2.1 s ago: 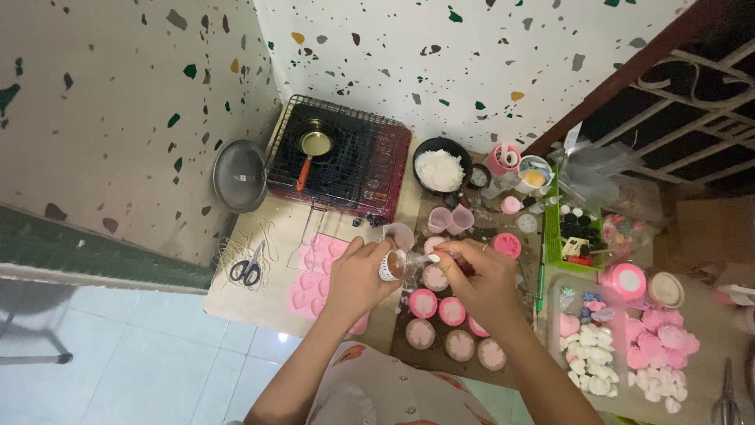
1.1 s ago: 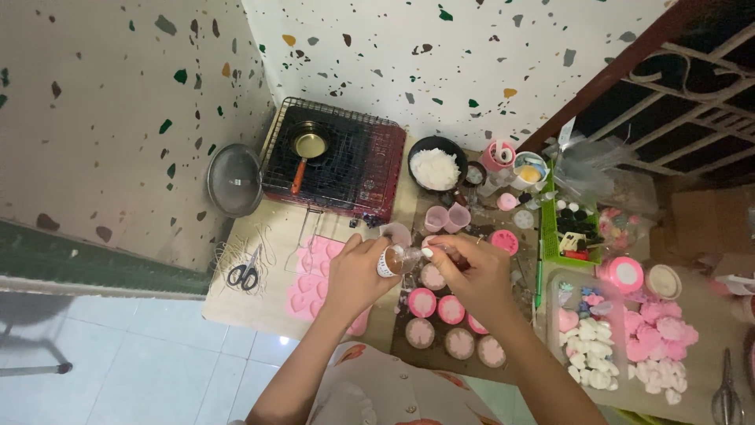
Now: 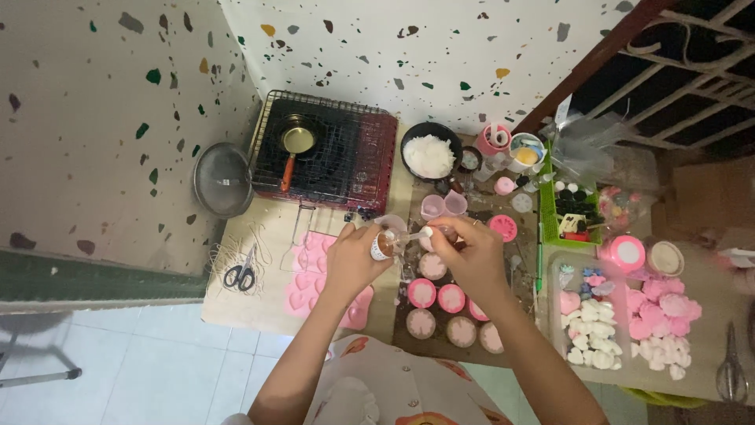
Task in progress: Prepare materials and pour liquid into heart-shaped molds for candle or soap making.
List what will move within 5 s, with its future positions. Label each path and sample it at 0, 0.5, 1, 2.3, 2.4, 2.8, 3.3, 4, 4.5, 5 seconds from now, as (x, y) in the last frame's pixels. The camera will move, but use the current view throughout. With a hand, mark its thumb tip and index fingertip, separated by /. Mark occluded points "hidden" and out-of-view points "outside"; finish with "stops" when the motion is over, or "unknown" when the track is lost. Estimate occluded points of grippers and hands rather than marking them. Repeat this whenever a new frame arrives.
small clear bottle of amber liquid: (386, 243) (377, 229) (364, 234) (354, 243) (355, 243) (359, 244) (365, 242) (382, 243) stops
clear plastic pipette: (415, 236) (438, 220) (413, 231) (406, 233) (406, 233) (433, 220) (439, 233) (406, 242) (402, 239) (400, 232)
left hand: (390, 260)/(381, 231) (382, 241)/(371, 222) (375, 245)/(364, 225) (364, 250)/(352, 233) (366, 252)/(354, 235) (369, 254)/(357, 235) (373, 253)/(361, 236) (384, 253)/(377, 234) stops
right hand: (434, 232)/(433, 223) (475, 219)/(474, 212) (426, 226)/(429, 223) (416, 230)/(419, 227) (415, 232)/(419, 226) (453, 225)/(454, 220) (480, 232)/(476, 228) (419, 243)/(421, 235) (413, 239)/(417, 231) (412, 231)/(413, 222)

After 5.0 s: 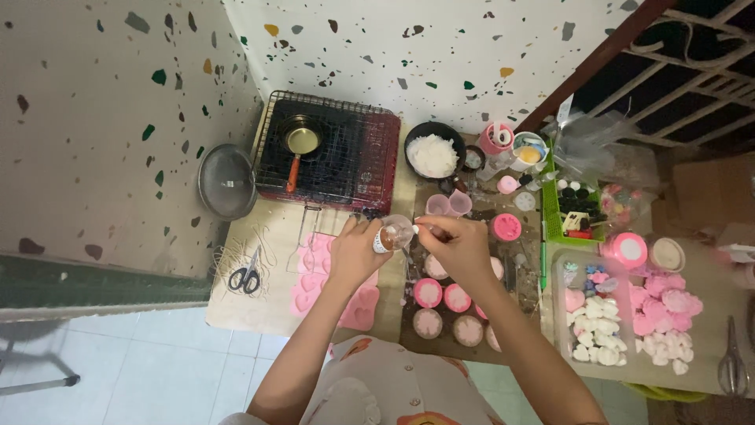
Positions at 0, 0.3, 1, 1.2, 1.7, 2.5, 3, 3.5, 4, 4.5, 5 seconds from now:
small clear bottle of amber liquid: (387, 238) (386, 237) (383, 232) (382, 232) (393, 229) (367, 234) (351, 250) (342, 243) (324, 252) (292, 259) (289, 259)
clear plastic pipette: (408, 231) (408, 230) (412, 223) (422, 222) (445, 219) (418, 229) (411, 231) stops
left hand: (389, 250)/(380, 230) (389, 250)/(380, 229) (386, 245)/(376, 224) (387, 243)/(378, 223) (397, 240)/(387, 221) (376, 243)/(365, 227) (364, 255)/(351, 239) (362, 248)/(349, 237) (346, 255)/(332, 241) (316, 262)/(301, 250) (312, 266)/(299, 255)
right hand: (420, 230)/(420, 221) (420, 228)/(422, 220) (428, 221)/(429, 215) (446, 217)/(443, 213) (478, 219)/(476, 215) (431, 227)/(432, 223) (416, 229)/(420, 230) stops

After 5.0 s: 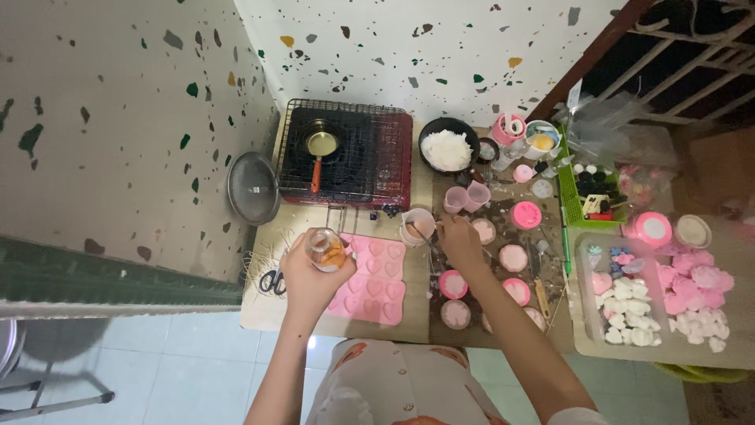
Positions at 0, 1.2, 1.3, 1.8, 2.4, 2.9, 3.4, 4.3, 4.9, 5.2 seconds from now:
small clear bottle of amber liquid: (327, 249) (347, 241) (349, 237) (350, 227) (376, 226) (429, 232) (415, 236) (400, 243) (387, 258) (431, 250)
clear plastic pipette: (433, 226) (430, 226) (430, 225) (429, 224) (437, 229) (508, 213) (480, 205) (447, 224) (635, 203) (647, 183)
left hand: (348, 255)/(336, 245) (369, 254)/(361, 241) (371, 252)/(366, 240) (366, 250)/(366, 237) (394, 241)/(385, 227) (437, 246)/(421, 229) (428, 245)/(413, 230) (416, 248)/(398, 229) (403, 252)/(390, 252) (448, 248)/(437, 245)
right hand: (439, 226)/(443, 220) (437, 226)/(440, 223) (437, 227)/(441, 220) (438, 227)/(441, 221) (450, 228)/(450, 225) (569, 206)/(564, 201) (520, 200)/(519, 195) (457, 220)/(458, 217) (654, 215)/(655, 213) (653, 194)/(657, 189)

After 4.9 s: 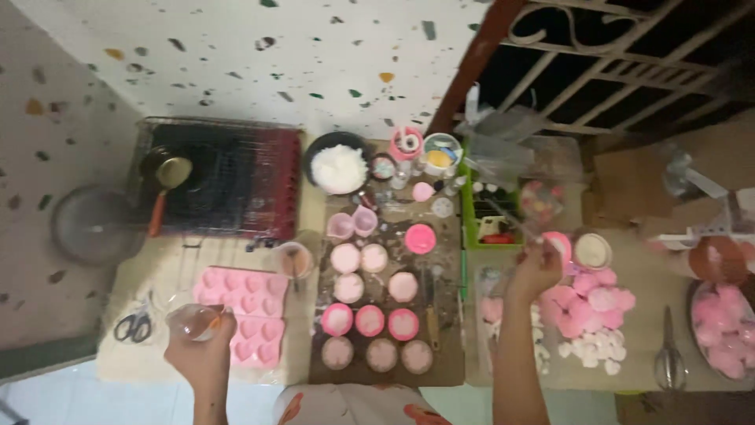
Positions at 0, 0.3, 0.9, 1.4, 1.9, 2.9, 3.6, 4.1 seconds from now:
small clear bottle of amber liquid: (198, 322) (247, 312) (330, 299) (413, 298) (448, 301) (419, 199) (411, 192) (411, 192)
clear plastic pipette: (520, 228) (541, 201) hidden hidden hidden hidden hidden hidden
small translucent bottle cap: hidden hidden (446, 267) (447, 292) (460, 281) hidden hidden hidden
crumpled white tissue: hidden hidden hidden hidden hidden (394, 296) (383, 303) (312, 325)
left hand: (227, 311)/(211, 311) (277, 304)/(263, 302) (349, 303)/(333, 288) (418, 313)/(405, 281) (448, 318)/(434, 288) (398, 265)/(405, 265) (374, 288)/(386, 284) (300, 314)/(306, 298)
right hand: (536, 242)/(539, 238) (545, 214)/(551, 208) (442, 269)/(444, 258) (454, 300)/(449, 278) (458, 273)/(445, 252) (409, 197)/(424, 189) (387, 296)/(378, 283) (306, 271)/(306, 275)

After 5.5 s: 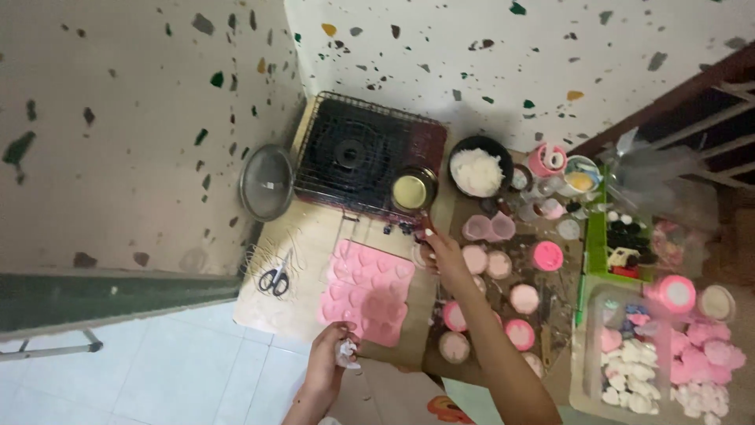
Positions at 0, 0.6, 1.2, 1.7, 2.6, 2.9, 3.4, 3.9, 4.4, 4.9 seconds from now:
small metal saucepan with orange handle: (412, 190) (474, 232) (471, 236) (473, 235) (471, 237) (469, 238) (461, 232) (381, 153) (369, 132) (363, 138)
crumpled white tissue: (347, 353) (383, 374) (382, 376) (384, 374) (380, 374) (377, 374) (368, 367) (346, 356) (324, 338) (348, 292)
left hand: (342, 331)/(353, 327) (379, 352)/(389, 344) (378, 352)/(387, 346) (378, 350)/(388, 345) (376, 350)/(385, 345) (373, 351)/(382, 345) (362, 344)/(372, 338) (338, 333)/(348, 328) (316, 317)/(326, 312) (346, 274)/(354, 266)
right hand: (430, 236)/(425, 241) (488, 276)/(480, 280) (485, 278)/(483, 275) (489, 279)/(488, 274) (486, 281)/(487, 278) (485, 283)/(485, 280) (485, 271)/(478, 279) (395, 193)/(391, 201) (372, 174)/(366, 179) (411, 199)/(405, 215)

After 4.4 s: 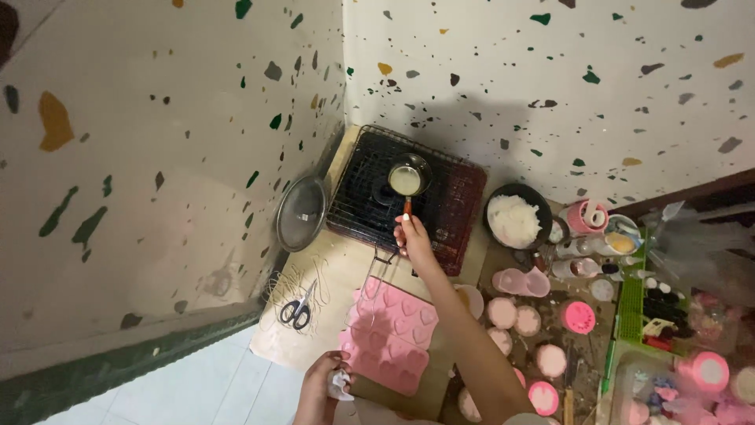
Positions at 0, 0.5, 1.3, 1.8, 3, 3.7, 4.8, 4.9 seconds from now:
crumpled white tissue: (340, 385) (378, 347) (464, 416) (383, 355) (354, 370) (356, 372) (333, 393) (327, 402)
metal stirring spoon: (481, 343) (481, 343) (481, 343) (461, 318) (460, 302) (458, 302) (473, 301) (473, 301)
left hand: (334, 361)/(344, 356) (378, 327)/(386, 319) (492, 424)/(497, 411) (400, 348)/(404, 345) (355, 351)/(360, 350) (357, 351)/(362, 349) (332, 372)/(339, 369) (326, 379)/(333, 378)
right hand: (406, 218)/(398, 221) (449, 255)/(439, 268) outside/(532, 416) (471, 353)/(476, 319) (467, 308)/(461, 301) (464, 305)/(467, 302) (460, 323)/(467, 328) (459, 319)/(467, 326)

